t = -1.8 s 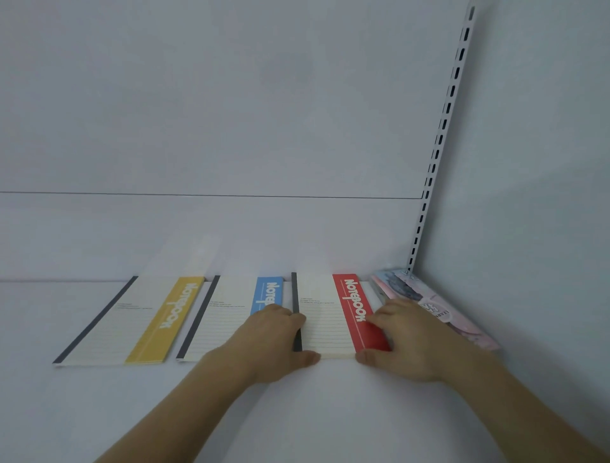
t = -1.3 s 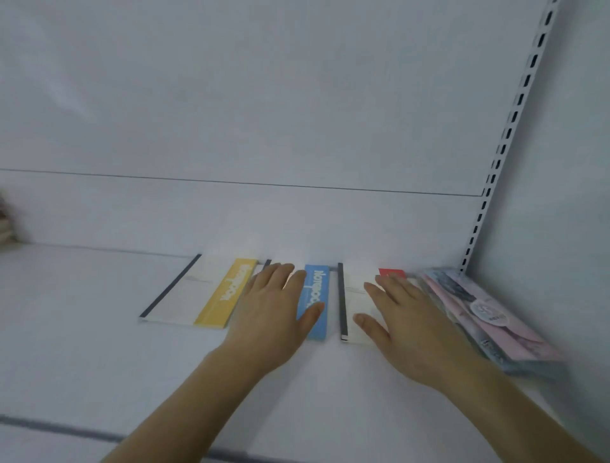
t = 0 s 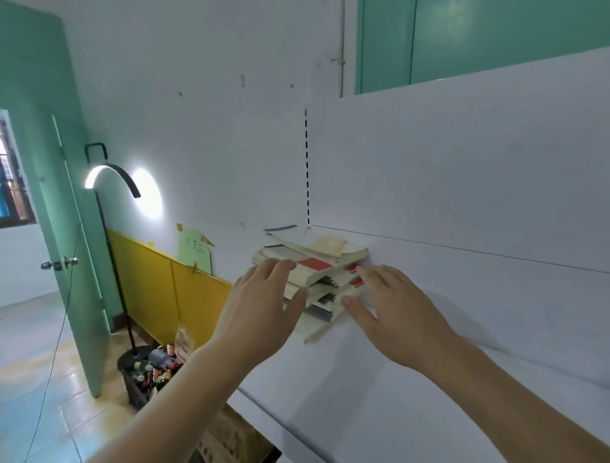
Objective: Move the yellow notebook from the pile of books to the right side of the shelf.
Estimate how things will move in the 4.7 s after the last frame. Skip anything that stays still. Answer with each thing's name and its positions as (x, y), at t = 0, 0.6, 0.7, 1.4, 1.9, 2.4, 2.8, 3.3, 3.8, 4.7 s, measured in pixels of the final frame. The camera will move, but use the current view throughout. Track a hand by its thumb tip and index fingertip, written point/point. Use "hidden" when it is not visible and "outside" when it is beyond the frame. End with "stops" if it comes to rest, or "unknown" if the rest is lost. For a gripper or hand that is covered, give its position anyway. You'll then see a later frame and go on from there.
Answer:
yellow-striped white notebooks: (315, 242) (305, 235) (301, 232) (299, 223) (293, 214) (374, 261) outside outside outside outside
left hand: (307, 283)/(294, 258) (293, 228)/(276, 240) (295, 229)/(276, 238) (268, 217)/(275, 222) (266, 212)/(275, 217) (370, 267)/(371, 264) outside/(596, 356) outside outside outside
right hand: (348, 294)/(357, 267) (329, 237)/(342, 265) (321, 240)/(337, 264) (359, 240)/(363, 242) (356, 234)/(356, 237) (436, 297)/(440, 282) outside outside outside outside

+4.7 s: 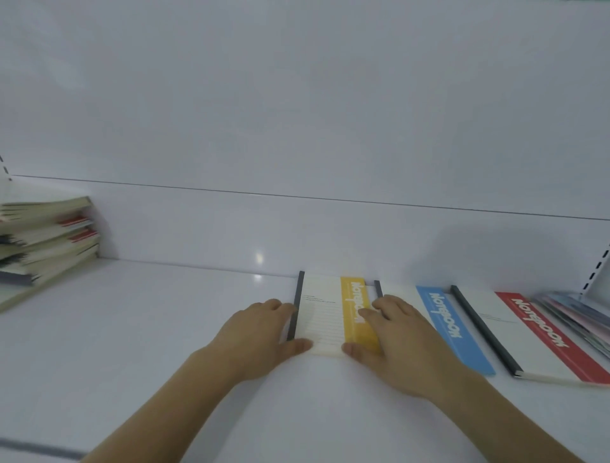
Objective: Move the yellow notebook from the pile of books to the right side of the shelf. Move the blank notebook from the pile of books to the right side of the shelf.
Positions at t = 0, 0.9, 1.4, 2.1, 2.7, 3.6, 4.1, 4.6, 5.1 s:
blank cream notebooks: (40, 206) (40, 206) (20, 198) (8, 174) outside outside (44, 180) (184, 255) (241, 310)
left hand: (312, 337)/(297, 307) outside outside outside outside outside outside (97, 225)/(110, 246) (200, 285)/(191, 294)
right hand: (347, 342)/(356, 305) outside/(28, 292) outside outside outside outside outside (147, 266)/(152, 237) (249, 298)/(258, 293)

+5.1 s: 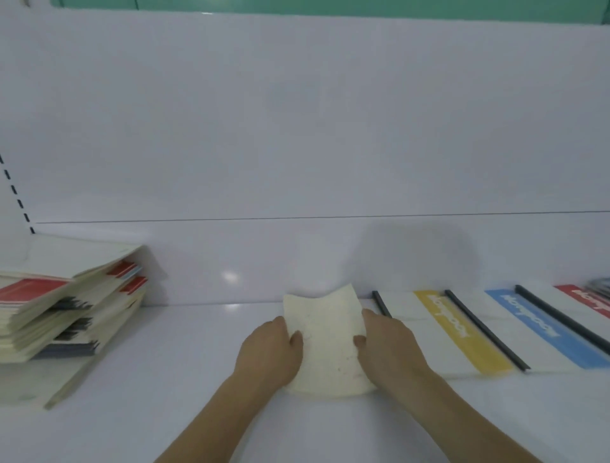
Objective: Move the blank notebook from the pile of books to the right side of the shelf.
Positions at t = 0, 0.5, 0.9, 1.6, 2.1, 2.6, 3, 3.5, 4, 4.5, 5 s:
blank cream notebooks: (327, 342) (323, 340) (331, 340) (313, 337) stops
blank cream notebooks: (67, 255) (67, 255) (67, 255) (67, 255) (67, 255) (70, 250) (12, 204) (3, 224) outside (74, 214) (228, 255)
left hand: (294, 323)/(284, 334) (314, 381)/(295, 326) (316, 387)/(305, 345) (302, 364)/(282, 307) (38, 285)/(50, 295) outside outside outside outside outside (157, 247)/(165, 234)
right hand: (355, 329)/(359, 322) (335, 362)/(354, 322) (348, 390)/(361, 328) (323, 355)/(335, 309) (84, 305)/(111, 260) (24, 258)/(64, 276) outside (21, 270)/(42, 274) (42, 185)/(57, 186) outside (246, 264)/(239, 239)

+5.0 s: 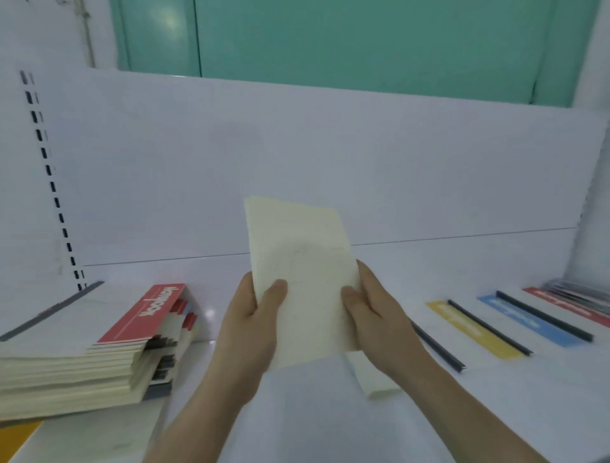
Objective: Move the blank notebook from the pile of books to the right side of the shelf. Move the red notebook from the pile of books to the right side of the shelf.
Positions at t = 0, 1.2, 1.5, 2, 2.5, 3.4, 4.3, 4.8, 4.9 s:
blank cream notebooks: (305, 282) (378, 346) (376, 347) (379, 341) stops
red-striped white notebooks: (95, 317) (95, 317) (95, 317) (95, 317) (95, 317) (158, 244) (15, 259) (152, 258) (155, 265)
left hand: (276, 277)/(280, 266) (403, 389)/(358, 343) (401, 387)/(357, 343) (368, 344)/(329, 321) (141, 326)/(129, 308) (40, 259)/(52, 252) outside (40, 284)/(46, 257) (60, 280)/(70, 261)
right hand: (348, 286)/(338, 266) (422, 384)/(407, 338) (421, 382)/(401, 332) (375, 336)/(359, 316) (209, 344)/(216, 315) (163, 253)/(169, 255) (184, 287)/(192, 292) (207, 250)/(205, 252) (206, 257)/(203, 261)

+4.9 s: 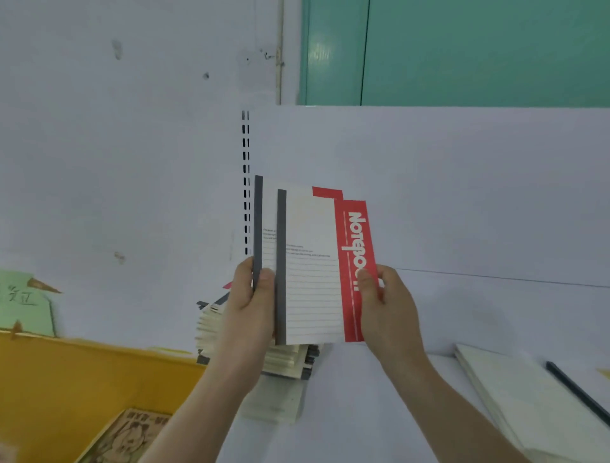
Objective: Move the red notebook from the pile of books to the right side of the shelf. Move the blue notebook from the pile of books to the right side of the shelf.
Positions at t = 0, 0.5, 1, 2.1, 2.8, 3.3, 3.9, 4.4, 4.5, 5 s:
red-striped white notebooks: (317, 265) (455, 312) outside outside outside outside outside stops
left hand: (268, 267)/(275, 254) (432, 327)/(423, 308) outside outside outside outside outside outside outside/(483, 456) (327, 363)/(286, 319)
right hand: (365, 266)/(360, 270) (522, 330)/(509, 320) outside outside outside outside outside outside outside/(566, 429) (365, 369)/(353, 322)

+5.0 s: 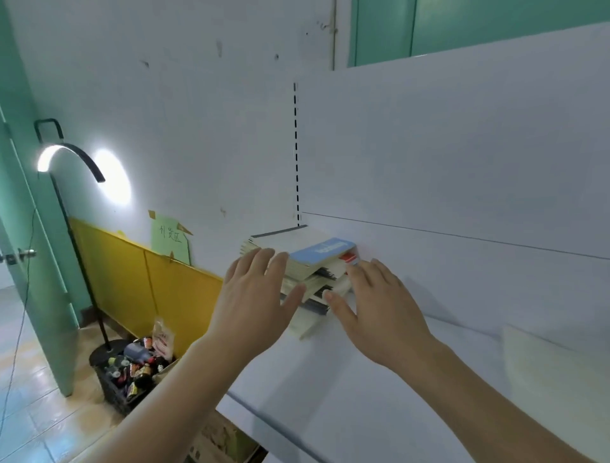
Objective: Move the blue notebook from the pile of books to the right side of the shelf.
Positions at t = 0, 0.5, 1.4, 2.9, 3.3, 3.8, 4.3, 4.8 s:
blue-striped white notebooks: (300, 245) (303, 244) (303, 212) (307, 211) (337, 223) (474, 285) outside outside
left hand: (303, 281)/(284, 247) (292, 261)/(286, 255) (262, 205)/(261, 193) (256, 203)/(261, 195) (287, 222)/(292, 216) (405, 281)/(414, 285) outside outside
right hand: (330, 290)/(347, 263) (310, 236)/(320, 268) (333, 204)/(325, 219) (318, 217)/(324, 230) (340, 235)/(347, 226) (511, 350)/(512, 294) unknown

